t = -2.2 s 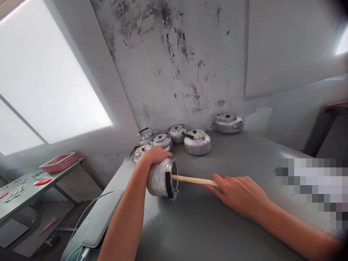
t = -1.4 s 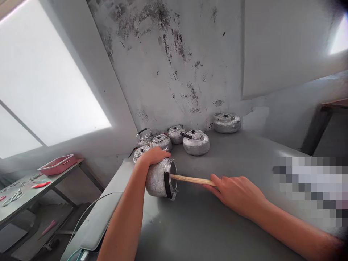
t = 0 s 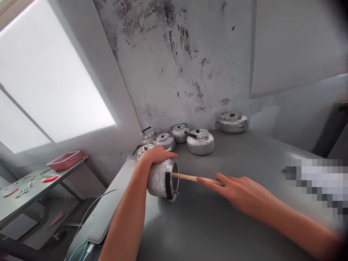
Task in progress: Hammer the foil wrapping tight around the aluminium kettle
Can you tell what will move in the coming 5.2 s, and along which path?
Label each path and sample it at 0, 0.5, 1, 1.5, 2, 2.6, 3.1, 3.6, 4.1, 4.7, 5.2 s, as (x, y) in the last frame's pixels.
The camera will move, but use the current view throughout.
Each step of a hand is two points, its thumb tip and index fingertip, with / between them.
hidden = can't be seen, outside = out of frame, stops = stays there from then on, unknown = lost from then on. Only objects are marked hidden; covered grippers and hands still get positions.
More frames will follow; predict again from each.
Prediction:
foil-wrapped aluminium kettle without lid: (163, 179) (169, 171) (171, 168) (174, 164) (177, 163) (185, 165) stops
wooden-handled hammer: (206, 181) (209, 180) (212, 177) (206, 183) (205, 185) (211, 200) (210, 204) (214, 206) (211, 206) stops
left hand: (175, 155)/(167, 156) (182, 151)/(174, 153) (189, 164)/(180, 152) (188, 151)/(180, 147) (190, 154)/(187, 151) (196, 157)/(193, 153) (189, 153)/(194, 150) (196, 154)/(193, 150) stops
right hand: (234, 187)/(200, 179) (227, 187)/(202, 177) (222, 183)/(205, 174) (215, 187)/(201, 181) (215, 189)/(201, 182) (208, 200)/(204, 200) (199, 199)/(201, 202) (199, 185)/(202, 199) (197, 186)/(200, 200) stops

